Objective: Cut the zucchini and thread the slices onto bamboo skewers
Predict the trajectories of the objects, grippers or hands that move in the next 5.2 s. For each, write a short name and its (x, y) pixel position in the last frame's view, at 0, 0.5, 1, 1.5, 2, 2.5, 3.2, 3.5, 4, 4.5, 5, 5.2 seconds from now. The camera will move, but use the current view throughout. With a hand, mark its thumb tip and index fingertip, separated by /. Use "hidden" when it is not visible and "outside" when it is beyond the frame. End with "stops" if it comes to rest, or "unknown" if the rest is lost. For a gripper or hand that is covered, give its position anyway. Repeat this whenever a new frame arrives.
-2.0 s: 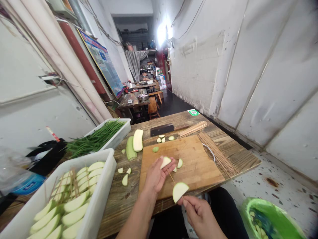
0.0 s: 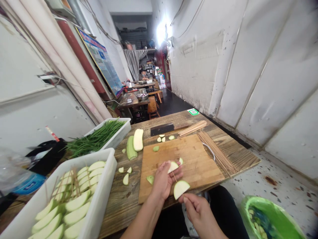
bamboo skewer: (176, 181) (178, 177) (190, 172) (194, 174) (183, 186) (183, 186) (182, 186) (183, 186) (184, 184) (184, 186) (185, 188) (186, 188)
large half-moon zucchini slice: (181, 189) (180, 182) (191, 177) (196, 179) (186, 192) (186, 191) (186, 192) (186, 192) (187, 190) (188, 193) stops
medium half-moon zucchini slice: (173, 167) (176, 169) (187, 168) (192, 169) (180, 182) (179, 181) (179, 182) (180, 182) (181, 180) (182, 182) stops
small half-moon zucchini slice: (173, 167) (173, 167) (173, 167) (174, 167) (169, 164) (169, 164) (170, 165) (172, 166) (174, 164) (176, 164) (179, 166) (180, 167)
left hand: (172, 162)/(173, 163) (176, 164)/(177, 166) (177, 165)/(178, 161) (175, 170)/(174, 166) (168, 163)/(168, 160) (167, 163)/(169, 162) (167, 163)/(169, 162) (170, 164)/(171, 164) (172, 163)/(173, 162) (173, 164)/(175, 163) (176, 165)/(177, 164) (179, 166)/(179, 167)
right hand: (182, 196)/(178, 205) (182, 190)/(178, 198) (194, 186)/(189, 191) (199, 188)/(194, 192) (191, 202)/(188, 211) (191, 202)/(186, 210) (190, 202)/(187, 212) (190, 203)/(189, 214) (191, 200)/(187, 208) (191, 203)/(187, 212) (191, 204)/(189, 216) (192, 203)/(189, 215)

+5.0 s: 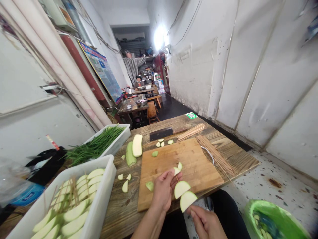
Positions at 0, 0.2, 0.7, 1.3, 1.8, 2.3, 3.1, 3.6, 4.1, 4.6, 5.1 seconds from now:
bamboo skewer: (184, 193) (185, 193) (206, 177) (203, 178) (203, 173) (202, 171) (199, 172) (189, 181) (190, 180) (189, 170) (183, 175)
large half-moon zucchini slice: (188, 200) (188, 200) (208, 182) (206, 184) (205, 179) (205, 175) (202, 178) (193, 187) (194, 187) (191, 175) (186, 178)
medium half-moon zucchini slice: (181, 188) (182, 188) (203, 172) (200, 174) (200, 169) (200, 167) (197, 168) (186, 177) (187, 177) (186, 165) (179, 169)
small half-moon zucchini slice: (176, 171) (177, 171) (199, 164) (196, 165) (197, 162) (197, 159) (193, 160) (181, 169) (182, 168) (183, 158) (176, 162)
smallest zucchini slice: (162, 144) (162, 144) (162, 144) (162, 144) (162, 144) (162, 144) (167, 140) (175, 158) (178, 158) (170, 161) (163, 163)
left hand: (174, 169)/(176, 169) (177, 170)/(178, 171) (171, 165)/(169, 160) (181, 170)/(180, 170) (164, 154)/(165, 155) (161, 139)/(161, 138) (168, 139)/(169, 140) (175, 155)/(177, 156) (178, 155)/(179, 157) (170, 157)/(171, 156) (181, 167)/(187, 173)
right hand: (190, 209)/(188, 223) (191, 209)/(189, 221) (210, 194)/(205, 195) (209, 195)/(204, 198) (206, 191)/(202, 192) (206, 186)/(201, 187) (204, 189)/(200, 190) (198, 197)/(194, 205) (199, 198)/(194, 204) (193, 184)/(188, 189) (187, 197)/(182, 199)

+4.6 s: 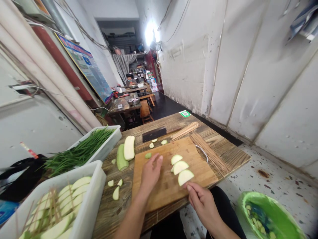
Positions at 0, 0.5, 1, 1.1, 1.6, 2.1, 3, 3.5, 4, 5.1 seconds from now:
bamboo skewer: (183, 171) (177, 176) (179, 176) (181, 174) (179, 183) (180, 185) (178, 193) (181, 188) (180, 192) (173, 194)
large half-moon zucchini slice: (185, 177) (180, 180) (183, 179) (187, 183) (182, 191) (183, 194) (182, 199) (184, 194) (183, 197) (180, 204)
medium half-moon zucchini slice: (180, 167) (173, 171) (175, 169) (177, 166) (175, 173) (178, 175) (175, 188) (178, 183) (176, 187) (172, 192)
small half-moon zucchini slice: (176, 159) (170, 164) (172, 162) (174, 159) (169, 166) (170, 168) (169, 171) (174, 174) (171, 178) (166, 184)
smallest zucchini slice: (163, 163) (156, 165) stops
left hand: (164, 159)/(165, 157) (175, 169)/(181, 174) (180, 169)/(184, 173) (182, 171)/(187, 176) (173, 166)/(176, 167) (176, 169)/(179, 171) (168, 167)/(171, 168) (165, 167)/(171, 165) (158, 168)/(157, 162) (156, 165)/(157, 164)
right hand: (188, 186)/(183, 191) (182, 200)/(177, 201) (184, 197)/(178, 198) (184, 194)/(179, 197) (184, 202)/(182, 211) (185, 203)/(181, 212) (184, 208)/(182, 219) (187, 204)/(184, 213) (186, 206)/(183, 217) (183, 213)/(181, 225)

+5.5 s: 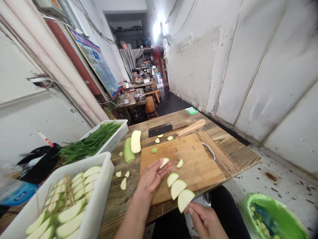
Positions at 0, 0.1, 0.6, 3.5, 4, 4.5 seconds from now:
left hand: (162, 161)/(164, 160) (162, 161)/(164, 160) (164, 161)/(166, 160) outside/(53, 235) (68, 219)/(75, 218) (117, 199)/(122, 197)

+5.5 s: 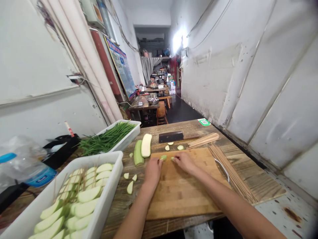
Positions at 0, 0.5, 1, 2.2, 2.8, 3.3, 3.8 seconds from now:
lengthwise zucchini half: (146, 145) (146, 145) (149, 143) (175, 163) (172, 166) (172, 166) (171, 180)
cleaver with wooden handle: (171, 137) (171, 137) (171, 137) (206, 151) (207, 163) stops
left hand: (162, 161)/(161, 162) (160, 144)/(156, 138) (153, 141)/(147, 138) (184, 166)/(181, 155) (182, 166)/(180, 156) (182, 166)/(181, 156) (184, 182)/(183, 169)
right hand: (173, 161)/(174, 159) (176, 150)/(176, 147) (187, 139)/(187, 136) (216, 166)/(220, 172) (211, 175)/(213, 184) (210, 178)/(210, 190) (210, 178)/(208, 189)

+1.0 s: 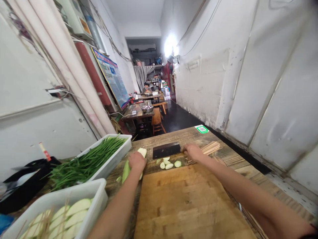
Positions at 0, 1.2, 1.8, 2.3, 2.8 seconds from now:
lengthwise zucchini half: (141, 160) (171, 190) (168, 192) (169, 193) (168, 216)
cleaver with wooden handle: (166, 151) (208, 170) (211, 184) stops
left hand: (145, 158)/(138, 154) (183, 194)/(179, 178) (180, 191)/(178, 176) (181, 192)/(179, 177) (184, 218)/(183, 196)
right hand: (184, 152)/(184, 148) (223, 193)/(229, 202) (218, 205)/(222, 219) (218, 212)/(219, 229) (217, 211)/(217, 227)

